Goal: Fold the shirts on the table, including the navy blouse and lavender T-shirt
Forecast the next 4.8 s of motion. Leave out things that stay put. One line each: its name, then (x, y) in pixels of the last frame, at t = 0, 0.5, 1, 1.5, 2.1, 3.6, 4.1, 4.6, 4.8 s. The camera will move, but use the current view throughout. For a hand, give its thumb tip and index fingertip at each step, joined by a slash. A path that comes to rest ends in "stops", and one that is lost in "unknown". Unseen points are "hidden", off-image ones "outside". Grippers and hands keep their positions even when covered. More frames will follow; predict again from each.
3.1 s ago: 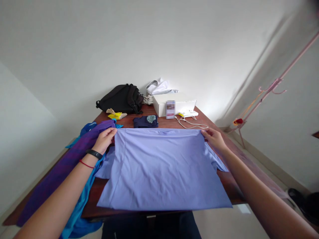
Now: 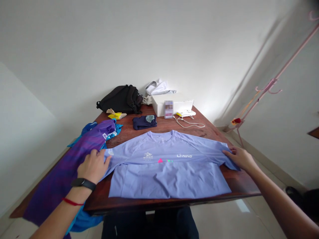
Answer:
lavender T-shirt: (164, 165) (164, 165) (162, 166) (163, 168) (165, 169) (165, 201) (156, 201) (154, 187) (155, 187)
left hand: (111, 154)/(106, 152) (135, 174)/(138, 160) (134, 182)/(137, 167) (130, 178)/(133, 170) (128, 176)/(130, 172) outside (118, 185)/(114, 177) (118, 196)/(124, 194) (121, 204)/(125, 205)
right hand: (223, 150)/(227, 151) (209, 158)/(205, 152) (206, 169)/(203, 164) (210, 168)/(208, 166) (209, 168)/(209, 165) (213, 237)/(201, 223) (137, 174)/(133, 170) (125, 147)/(125, 143) (127, 146)/(129, 145)

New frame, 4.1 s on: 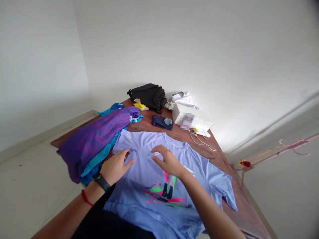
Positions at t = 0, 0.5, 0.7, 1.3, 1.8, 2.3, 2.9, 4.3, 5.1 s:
lavender T-shirt: (162, 185) (159, 176) (160, 177) (161, 174) (167, 166) (173, 167) (172, 168) (171, 178) (174, 178)
left hand: (133, 159)/(130, 152) (130, 167)/(134, 168) (130, 175)/(132, 177) (117, 154)/(120, 147) (122, 142)/(125, 142) (140, 138)/(144, 138) (124, 159)/(120, 161) (134, 148)/(131, 137) (142, 163)/(148, 154)
right hand: (153, 157)/(150, 153) (142, 134)/(142, 131) (143, 134)/(144, 134) (140, 138)/(139, 139) (134, 177)/(127, 167) (139, 168)/(132, 164) (139, 164)/(135, 164) (160, 157)/(156, 156) (161, 155)/(158, 152)

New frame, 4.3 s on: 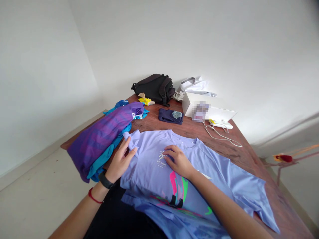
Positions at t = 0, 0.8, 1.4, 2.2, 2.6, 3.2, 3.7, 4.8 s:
left hand: (135, 149)/(132, 136) (146, 164)/(152, 155) (137, 172)/(140, 171) (155, 201)/(161, 181) (165, 175)/(163, 157) (163, 171)/(165, 156) (159, 190)/(162, 169) (129, 167)/(138, 167)
right hand: (166, 157)/(162, 155) (167, 155)/(164, 152) (150, 139)/(152, 135) (150, 134)/(154, 137) unknown

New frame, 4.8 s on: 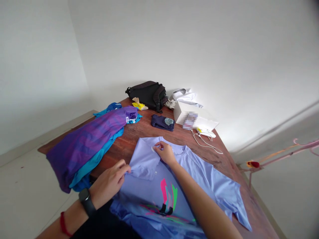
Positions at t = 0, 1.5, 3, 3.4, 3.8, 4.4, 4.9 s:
lavender T-shirt: (172, 189) (197, 201) (204, 205) (205, 205) (205, 204) (206, 208) (207, 207)
right hand: (154, 147)/(155, 147) (204, 161)/(204, 156) (238, 180)/(237, 178) (236, 177)/(233, 176) (232, 183)/(233, 180) (235, 187)/(239, 188) (239, 177)/(241, 179)

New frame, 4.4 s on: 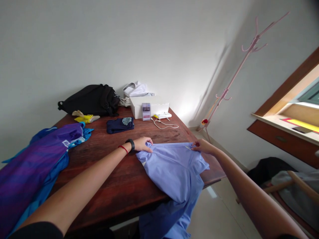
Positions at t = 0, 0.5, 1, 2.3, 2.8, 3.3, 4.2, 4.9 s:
lavender T-shirt: (177, 179) (178, 178) (178, 179) (110, 176) (109, 188) (118, 230) (131, 176) (131, 172)
left hand: (153, 154)/(152, 146) (153, 154)/(152, 147) (151, 150)/(152, 148) (40, 50)/(66, 54) unknown
right hand: (191, 149)/(194, 148) (192, 140)/(193, 141) (189, 146)/(193, 146) (183, 110)/(180, 110) (196, 121)/(192, 120) (198, 153)/(195, 153) (158, 135)/(158, 137) (160, 133)/(161, 135)

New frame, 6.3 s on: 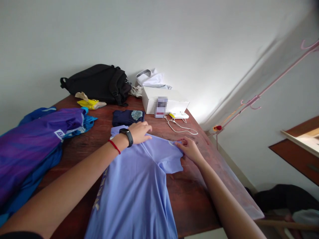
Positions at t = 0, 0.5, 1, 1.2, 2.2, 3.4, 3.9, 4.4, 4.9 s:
left hand: (151, 138)/(150, 132) (177, 141)/(176, 141) (177, 144)/(174, 144) (175, 145)/(175, 147) (181, 139)/(181, 140) (158, 125)/(159, 125) (158, 123)/(160, 123) (159, 123)/(161, 124) (167, 127)/(167, 127)
right hand: (176, 143)/(177, 142) (177, 147)/(178, 144) (173, 152)/(177, 152) (173, 150)/(178, 152) (180, 139)/(183, 140) (167, 159)/(168, 159) (172, 152)/(171, 149) (167, 150)/(167, 142) (170, 156)/(165, 146)

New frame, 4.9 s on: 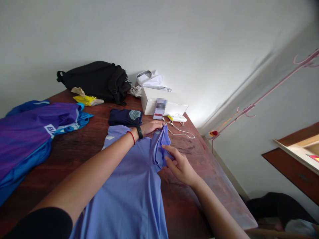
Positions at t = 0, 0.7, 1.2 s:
left hand: (165, 128)/(165, 129) (167, 130)/(167, 132) (171, 139)/(173, 140)
right hand: (167, 159)/(162, 148) (165, 166)/(166, 171) (179, 176)/(184, 181)

